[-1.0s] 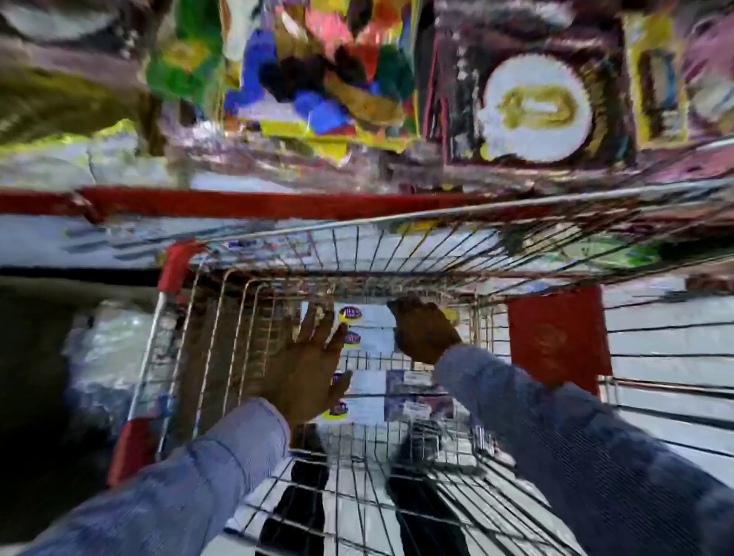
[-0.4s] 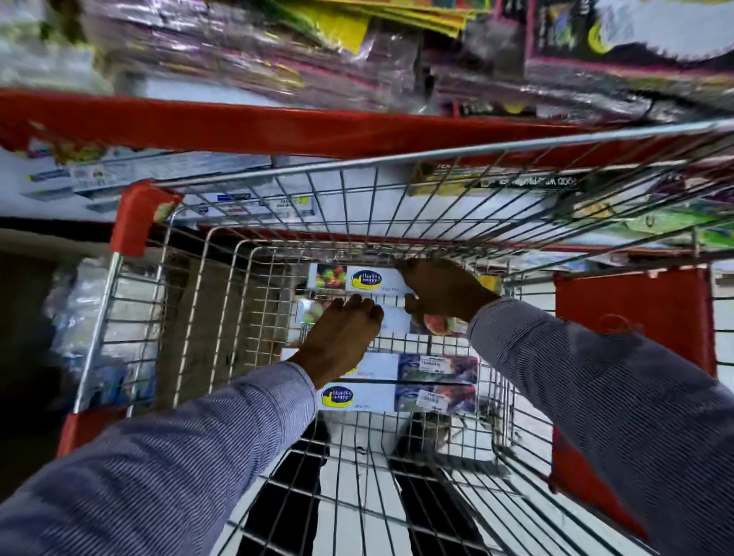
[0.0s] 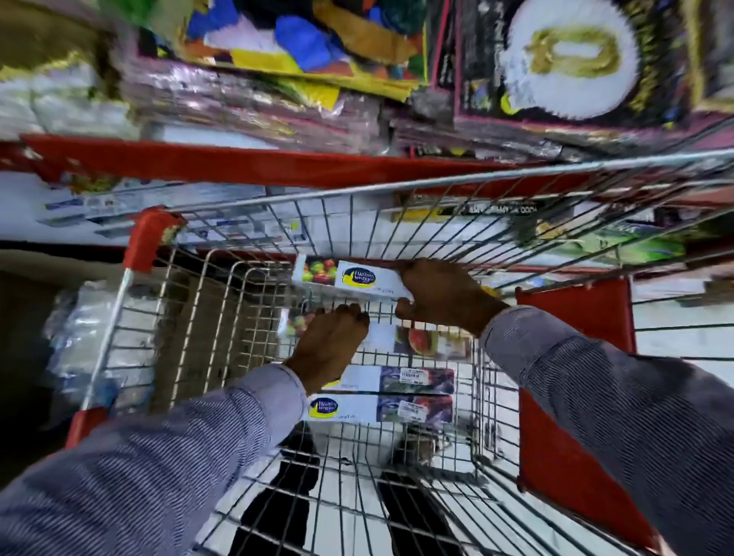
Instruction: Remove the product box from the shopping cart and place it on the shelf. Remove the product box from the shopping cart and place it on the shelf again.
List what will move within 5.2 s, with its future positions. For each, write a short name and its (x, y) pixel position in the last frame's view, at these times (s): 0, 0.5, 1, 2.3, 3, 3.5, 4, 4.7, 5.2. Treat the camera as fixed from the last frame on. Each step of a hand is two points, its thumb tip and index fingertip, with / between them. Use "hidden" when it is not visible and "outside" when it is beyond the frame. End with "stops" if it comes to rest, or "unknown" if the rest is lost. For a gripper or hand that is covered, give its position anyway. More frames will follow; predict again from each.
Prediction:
white food wrap box with fruit pictures: (390, 282) outside hidden hidden hidden hidden hidden hidden hidden
white food wrap box with fruit pictures: (376, 338) (482, 318) hidden hidden hidden hidden hidden hidden hidden
white and purple food wrap box: (370, 379) (370, 379) (370, 379) (370, 379) (370, 379) (370, 379) (370, 379) (367, 357) (365, 325)
white and purple food wrap box: (368, 409) (368, 409) (368, 409) (368, 409) (368, 409) (368, 409) (368, 409) (359, 411) (354, 403)

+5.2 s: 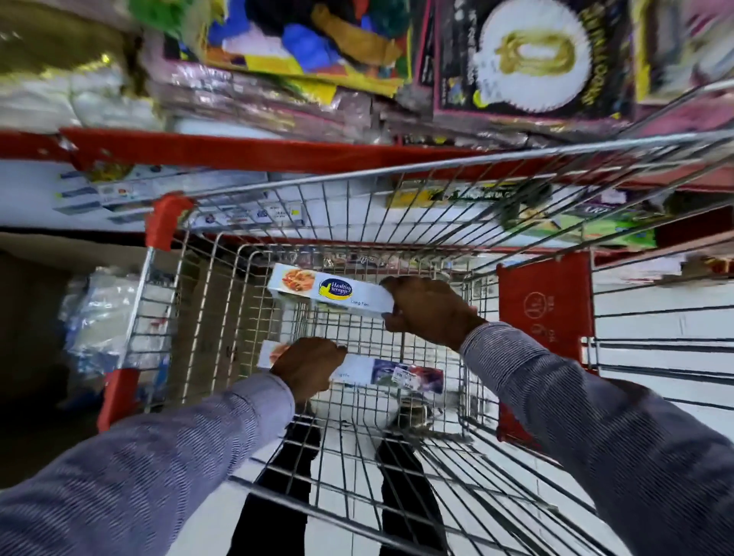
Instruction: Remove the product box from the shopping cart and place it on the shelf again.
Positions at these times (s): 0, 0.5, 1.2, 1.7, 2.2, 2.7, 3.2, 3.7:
white and purple food wrap box: (352, 368) (366, 215) hidden hidden hidden hidden hidden hidden
left hand: (322, 371)/(337, 347) (252, 291)/(278, 167) unknown
right hand: (383, 316)/(382, 285) outside unknown

